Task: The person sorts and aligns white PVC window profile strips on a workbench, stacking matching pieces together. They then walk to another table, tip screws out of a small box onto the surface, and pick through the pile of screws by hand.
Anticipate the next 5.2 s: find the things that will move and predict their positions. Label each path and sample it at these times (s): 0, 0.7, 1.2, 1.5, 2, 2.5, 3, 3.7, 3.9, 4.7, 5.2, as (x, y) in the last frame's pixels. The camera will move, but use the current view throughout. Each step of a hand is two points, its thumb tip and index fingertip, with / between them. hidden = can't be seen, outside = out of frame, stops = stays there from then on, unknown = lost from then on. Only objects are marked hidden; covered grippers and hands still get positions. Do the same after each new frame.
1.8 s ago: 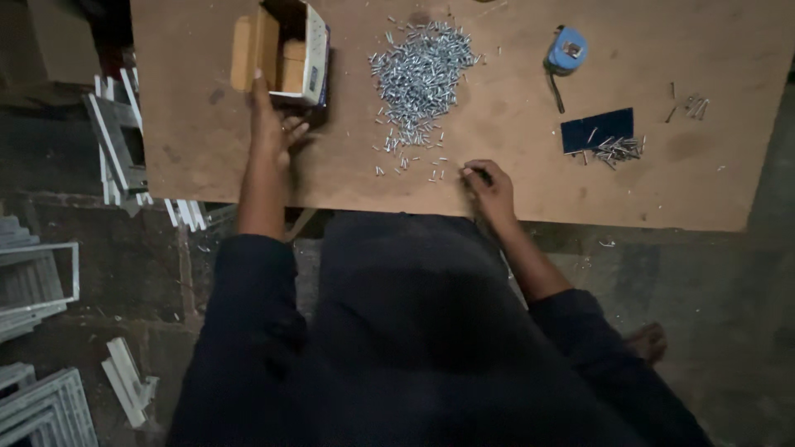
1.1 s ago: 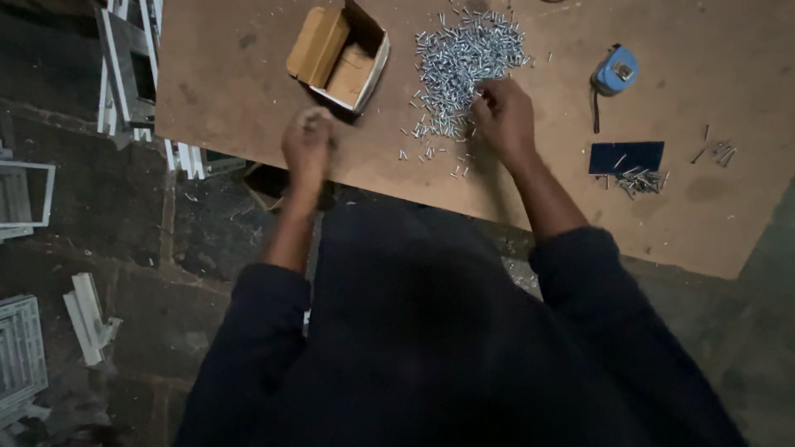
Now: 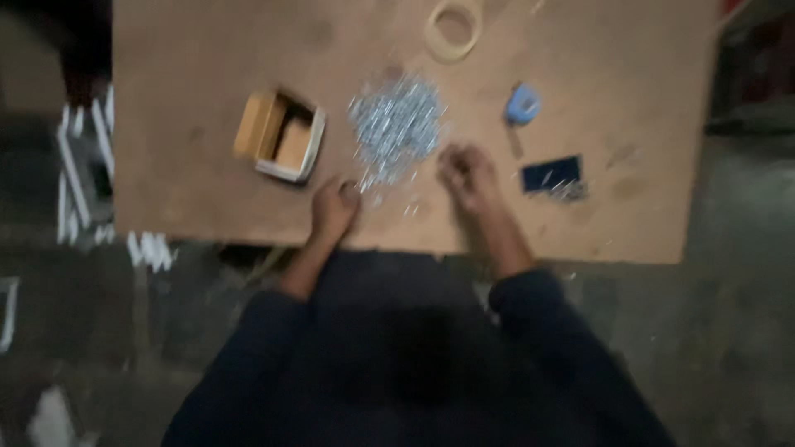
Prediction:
left hand: (352, 189)/(352, 182) (366, 179)/(369, 174) (375, 206)/(369, 191) (349, 221)/(345, 213) (326, 231)/(320, 222) (353, 205)/(348, 197) (354, 194)/(353, 181) (355, 198)/(350, 193) (360, 199)/(353, 195) (364, 190)/(366, 175) (353, 182)/(350, 178)
right hand: (460, 149)/(456, 153) (433, 177)/(414, 179) (410, 181)/(395, 183) (344, 147)/(332, 138) (352, 148)/(347, 135) (402, 163)/(398, 164) (418, 182)/(400, 186) (416, 178)/(398, 184) (418, 177)/(401, 183) (414, 182)/(397, 187) (405, 185)/(397, 183)

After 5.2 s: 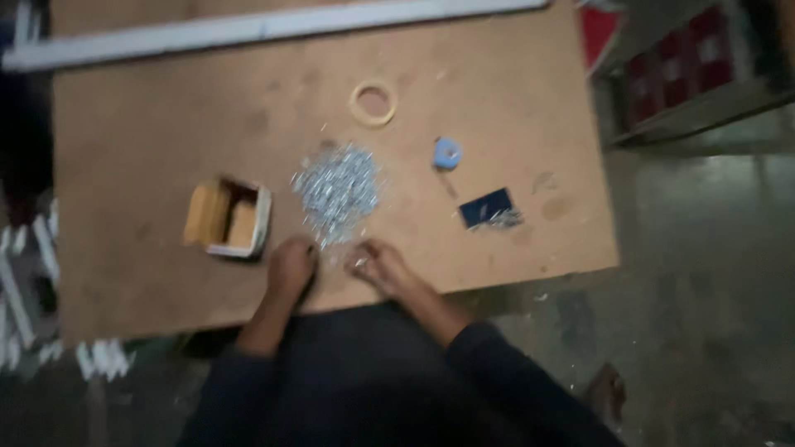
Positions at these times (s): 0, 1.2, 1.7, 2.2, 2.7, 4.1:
small handful of silver screws: (361, 262) (367, 260) (366, 262) (334, 258) (251, 232) (236, 231)
left hand: (312, 252)/(309, 249) (318, 255)/(318, 250) (340, 246)/(338, 238) (315, 245)/(331, 245) (270, 222)/(270, 214) (329, 222)/(324, 215)
right hand: (362, 245)/(354, 245) (370, 240)/(358, 247) (372, 241)/(358, 246) (345, 239)/(330, 243) (365, 246)/(353, 252) (397, 268)/(390, 269)

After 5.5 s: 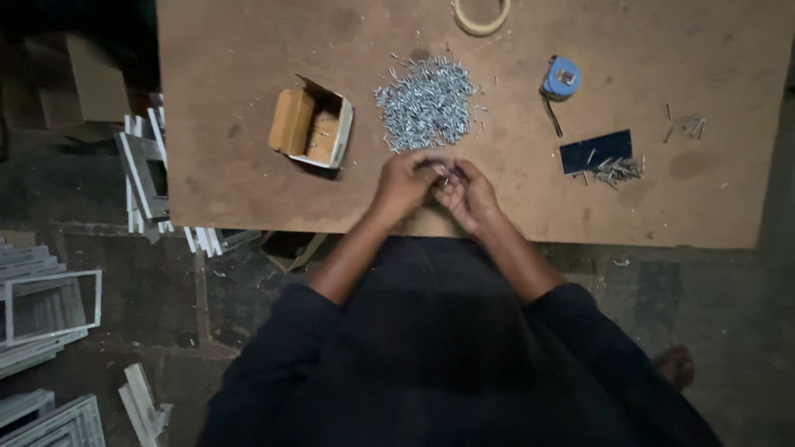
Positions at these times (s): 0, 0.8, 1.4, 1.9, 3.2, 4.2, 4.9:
small handful of silver screws: (446, 179) (460, 185) (476, 203) (469, 191) (461, 171) (425, 169) (446, 178)
left hand: (436, 171)/(444, 159) (415, 165)/(411, 142) (407, 143)/(407, 133) (398, 131)/(399, 123) (421, 168)/(426, 160) (414, 164)/(417, 160) (432, 165)/(435, 156)
right hand: (461, 157)/(443, 159) (470, 169)/(454, 171) (488, 187)/(469, 188) (479, 175)/(460, 177) (466, 152)/(458, 150) (434, 168)/(431, 169) (456, 159)/(442, 163)

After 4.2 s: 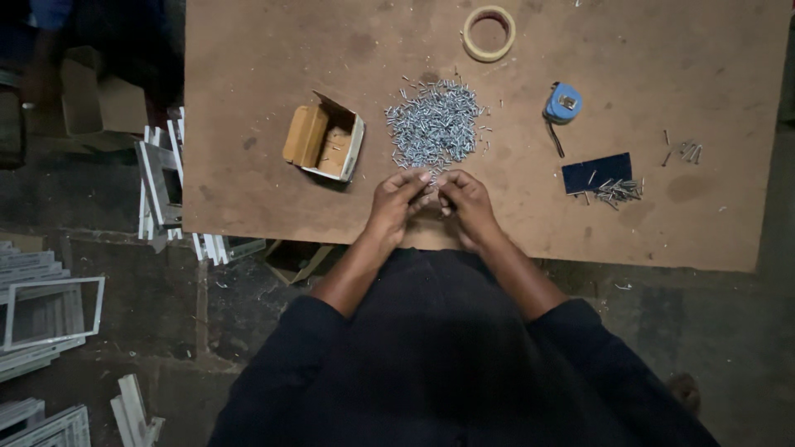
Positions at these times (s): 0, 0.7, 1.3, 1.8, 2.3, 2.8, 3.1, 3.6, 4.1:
small handful of silver screws: (434, 183) (453, 192) (458, 193) (331, 155) stops
left hand: (423, 177)/(426, 173) (441, 178)/(444, 170) (430, 197)/(426, 182) (392, 224)/(392, 213) (414, 220)/(413, 205) (406, 214)/(407, 214) (439, 217)/(436, 206) (446, 223)/(445, 222) (438, 217)/(437, 214)
right hand: (442, 181)/(440, 182) (464, 174)/(449, 177) (466, 178)/(449, 180) (383, 140)/(376, 128) (519, 212)/(514, 213) (471, 217)/(466, 219) (477, 202)/(462, 206) (502, 206)/(487, 210) (491, 205)/(476, 209)

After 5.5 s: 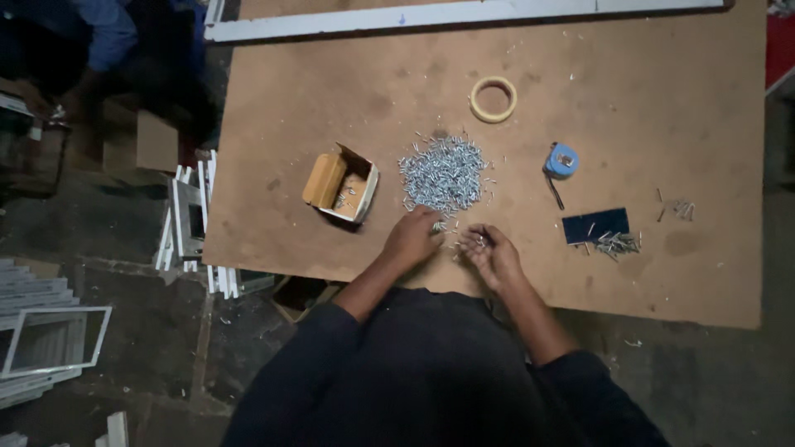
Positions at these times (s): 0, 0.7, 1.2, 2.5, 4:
left hand: (445, 236)/(443, 215) (418, 230)/(421, 230) (439, 218)/(447, 205) (422, 242)/(422, 241) (419, 245)/(418, 239)

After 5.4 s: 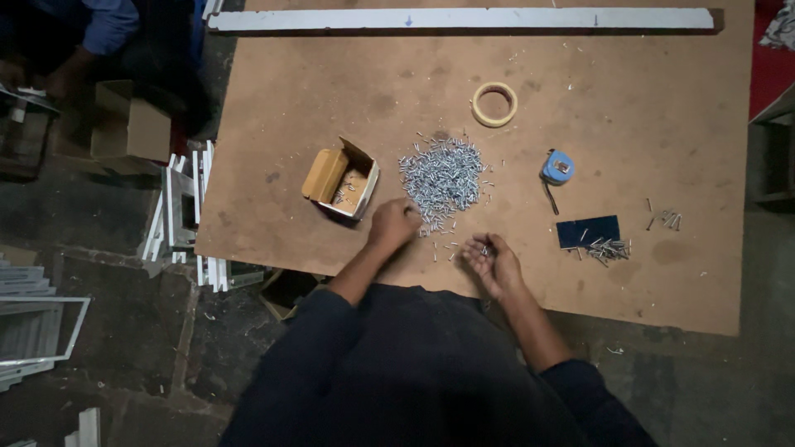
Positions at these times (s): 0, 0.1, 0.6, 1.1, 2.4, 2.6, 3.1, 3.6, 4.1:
small handful of silver screws: (484, 250) (480, 244) (476, 240) (483, 239) (346, 197) stops
left hand: (418, 217)/(415, 211) (439, 212)/(438, 203) (432, 221)/(433, 211) (409, 210)/(406, 198) (403, 252)/(398, 244) (396, 246)/(399, 242) (404, 258)/(403, 255) (409, 262)/(412, 262) (423, 262)/(422, 263)
right hand: (492, 234)/(475, 237) (491, 227)/(473, 230) (485, 225)/(468, 226) (494, 226)/(480, 226) (490, 259)/(488, 259) (471, 273)/(474, 269) (451, 267)/(459, 264) (475, 256)/(474, 255) (475, 260)/(474, 262)

